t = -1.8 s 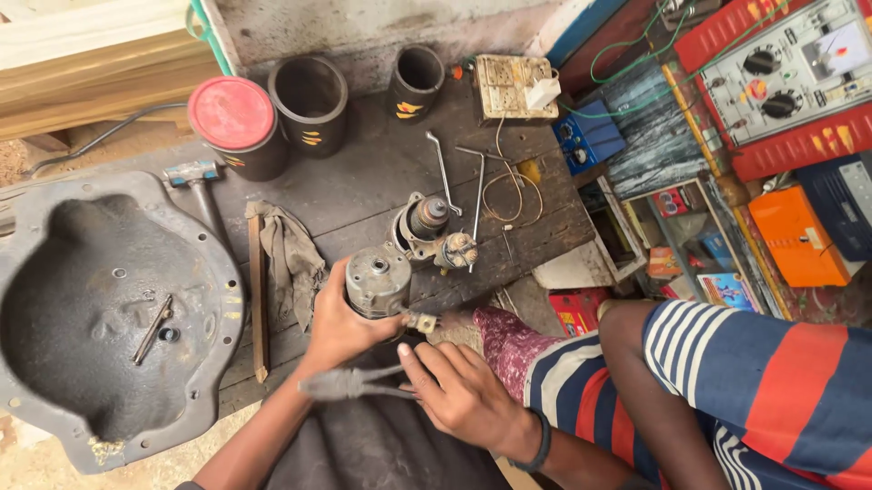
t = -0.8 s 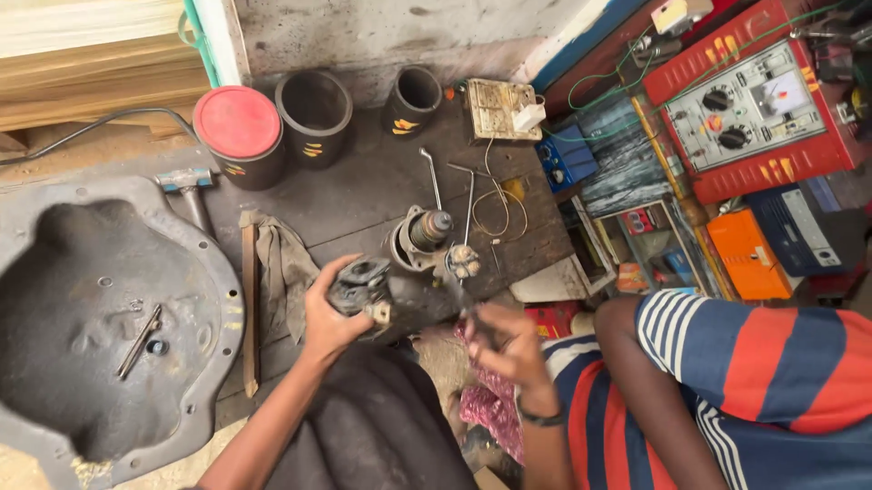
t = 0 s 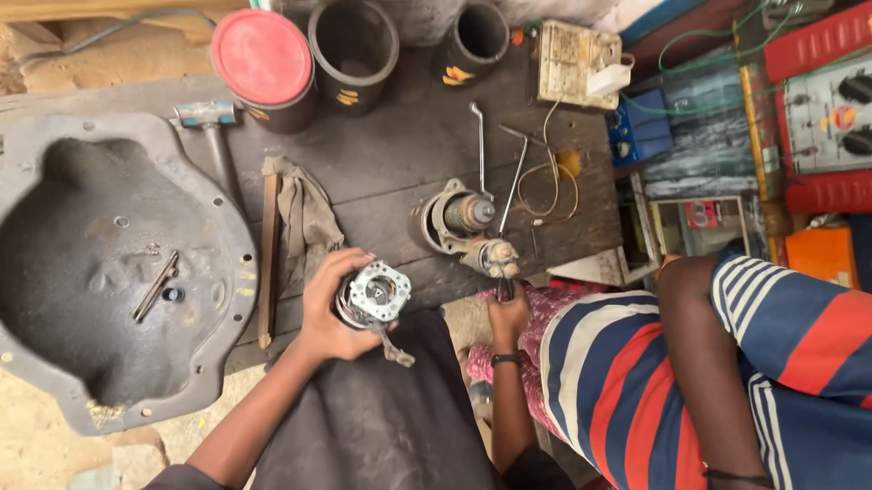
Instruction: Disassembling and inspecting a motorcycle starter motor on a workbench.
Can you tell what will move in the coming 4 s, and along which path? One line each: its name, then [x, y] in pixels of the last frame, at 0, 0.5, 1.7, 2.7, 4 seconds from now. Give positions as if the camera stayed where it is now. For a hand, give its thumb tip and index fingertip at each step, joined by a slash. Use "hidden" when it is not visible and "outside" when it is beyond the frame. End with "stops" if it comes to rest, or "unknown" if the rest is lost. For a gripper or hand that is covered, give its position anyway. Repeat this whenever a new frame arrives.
round metal motor end cap: hidden hidden [193, 301] [175, 264] [175, 264]
cylindrical motor housing with brush plate: [372, 297] [368, 298] [174, 413] [228, 380] [384, 355]
pliers with red handle: [504, 283] hidden [486, 270] stops
left hand: [391, 320]/[364, 260] [391, 318]/[357, 259] [224, 416]/[120, 382] [268, 399]/[180, 357] [336, 406]/[342, 373]
right hand: [492, 294]/[509, 280] [452, 290]/[463, 281] [158, 353]/[100, 295] [266, 421]/[245, 336] [379, 353]/[422, 324]

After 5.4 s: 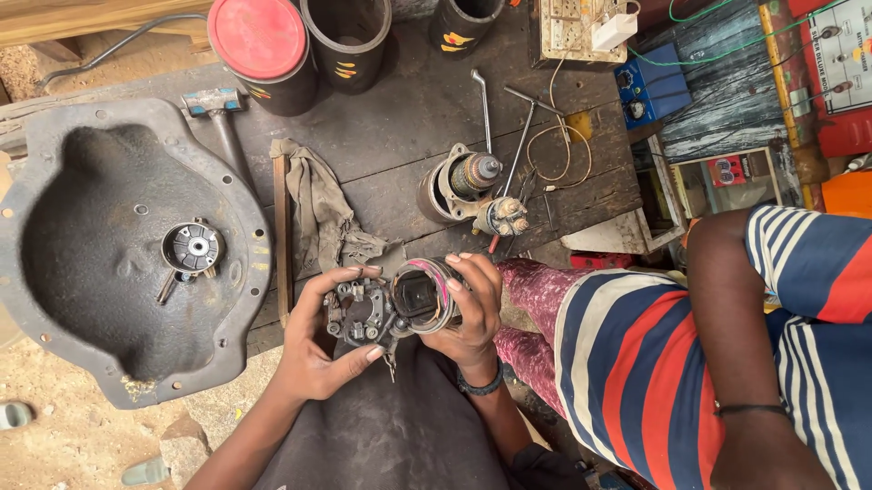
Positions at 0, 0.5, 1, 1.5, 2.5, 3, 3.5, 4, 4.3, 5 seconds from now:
cylindrical motor housing with brush plate: [406, 301] [414, 298] [422, 299] [426, 293] [427, 279] [392, 242] [392, 242] [394, 237] [385, 229] [385, 229]
left hand: [380, 354]/[355, 272] [361, 314]/[360, 264] [361, 346]/[361, 288] [379, 341]/[372, 308] [386, 325]/[381, 294] [369, 266]/[363, 247] [365, 278]/[363, 253] [369, 274]/[351, 252] [363, 273]/[331, 236] [365, 337]/[361, 322]
right hand: [409, 300]/[451, 282] [402, 317]/[457, 278] [405, 312]/[470, 279] [408, 314]/[471, 267] [411, 309]/[457, 250] [376, 261]/[417, 221] [384, 257]/[417, 218] [423, 314]/[421, 308] [410, 326]/[406, 307] [419, 347]/[420, 322]

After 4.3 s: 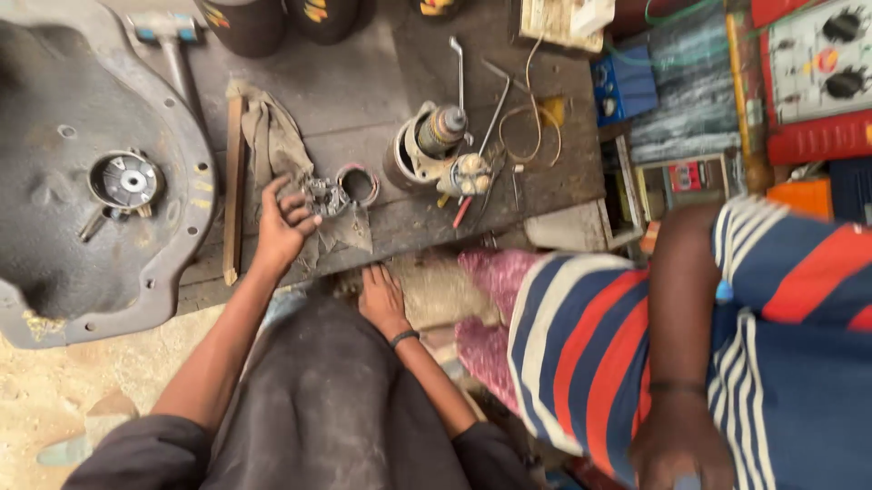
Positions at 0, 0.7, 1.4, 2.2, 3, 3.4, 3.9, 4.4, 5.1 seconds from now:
cylindrical motor housing with brush plate: [347, 188] [347, 188] [347, 188] [361, 171] [416, 195] [404, 189] [316, 188] [19, 144] [60, 138]
left hand: [318, 222]/[287, 180] [315, 292]/[312, 276] [330, 313]/[341, 258] [367, 192]/[365, 146] [448, 194]/[413, 142] [434, 193]/[395, 191] [337, 210]/[276, 137] [54, 170]/outside [68, 181]/[30, 125]
right hand: [364, 290]/[362, 270] [372, 314]/[375, 287] [384, 308]/[383, 299] [439, 217]/[442, 210] [433, 212]/[401, 202] [426, 191]/[379, 188] [349, 176]/[314, 185] [340, 235]/[335, 214] [332, 220]/[335, 197]

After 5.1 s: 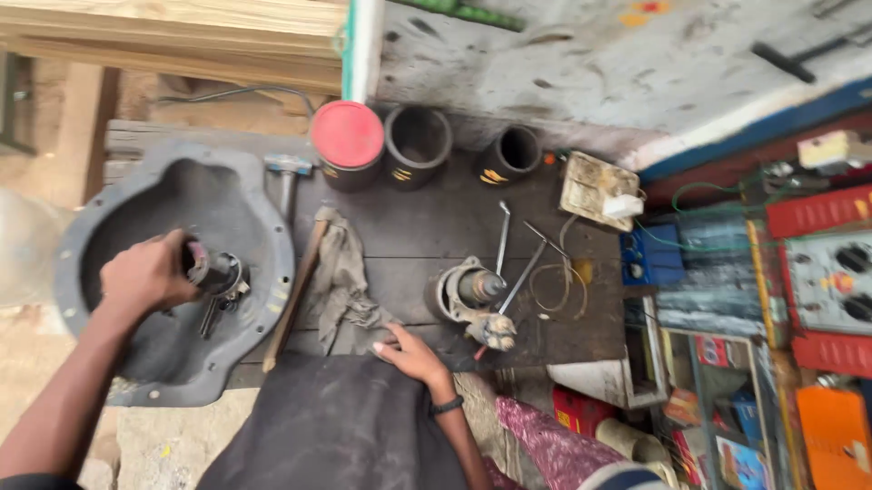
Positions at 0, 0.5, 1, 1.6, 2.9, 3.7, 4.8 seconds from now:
cylindrical motor housing with brush plate: [204, 267] [169, 262] [184, 278] [176, 283] [257, 268] stops
starter armature and solenoid assembly: [477, 302] [477, 302] [477, 302] [477, 302] [483, 303] [497, 289] [490, 287]
left hand: [196, 295]/[187, 250] [182, 289]/[156, 249] [192, 305]/[172, 260] [193, 302]/[174, 243] [475, 309]/[496, 273] [491, 345]/[498, 302] [474, 248]/[497, 265]
right hand: [377, 349]/[384, 326] [381, 359]/[389, 336] [385, 354]/[394, 331] [384, 352]/[394, 332] [475, 334]/[504, 304] [527, 337]/[520, 307] [488, 308]/[464, 311]

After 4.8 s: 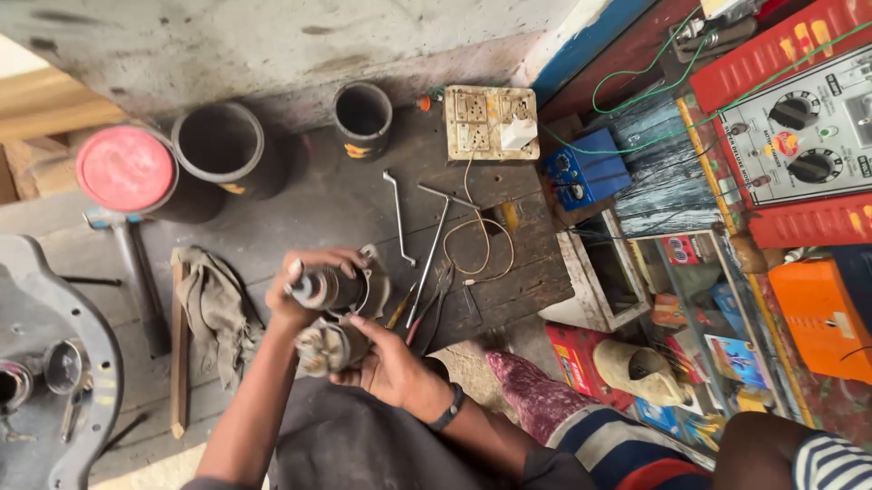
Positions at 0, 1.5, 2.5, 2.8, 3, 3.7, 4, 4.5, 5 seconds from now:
starter armature and solenoid assembly: [335, 308] [359, 305] [369, 307] [361, 310] [359, 308] [344, 309] [356, 302] [343, 312] [342, 322]
left hand: [297, 268]/[351, 269] [336, 245]/[348, 221] [332, 250]/[320, 227] [328, 256]/[327, 242] [328, 246]/[332, 233] [310, 241]/[323, 233] [314, 252]/[320, 241] [325, 291]/[315, 253] [333, 325]/[311, 258]
right hand: [363, 317]/[340, 326] [396, 314]/[404, 302] [408, 320]/[419, 292] [400, 320]/[406, 300] [394, 321]/[402, 309] [402, 315]/[405, 294] [416, 316]/[407, 309] [389, 338]/[404, 318] [388, 343]/[400, 323]

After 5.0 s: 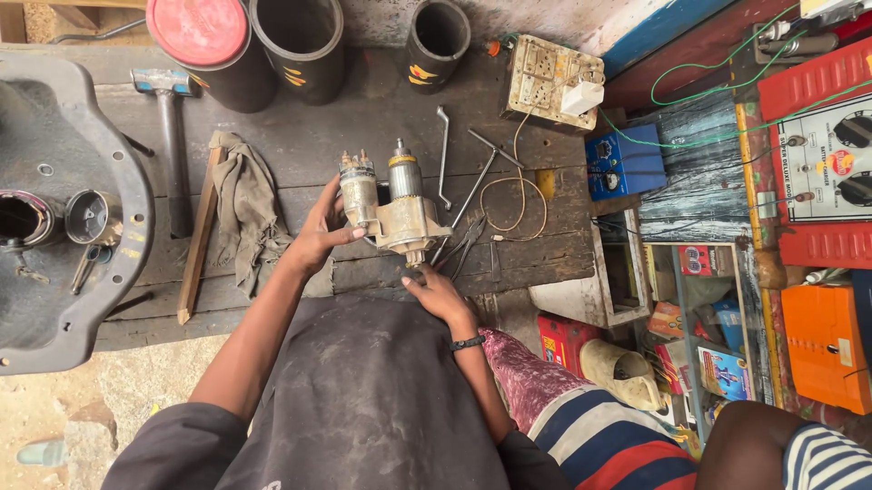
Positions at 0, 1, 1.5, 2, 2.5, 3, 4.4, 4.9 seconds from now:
starter armature and solenoid assembly: [395, 208] [376, 196] [376, 196] [376, 196] [376, 196] [376, 196] [375, 173] [368, 159]
yellow T-handle socket wrench: hidden hidden hidden outside [547, 288] [369, 375] [368, 316] [361, 321]
left hand: [362, 238]/[348, 172] [356, 243]/[341, 181] [355, 238]/[346, 187] [355, 238]/[346, 189] [345, 232]/[317, 183] [354, 245]/[361, 261] [352, 151]/[347, 147] [362, 165]/[351, 147]
right hand: [404, 279]/[416, 265] outside unknown

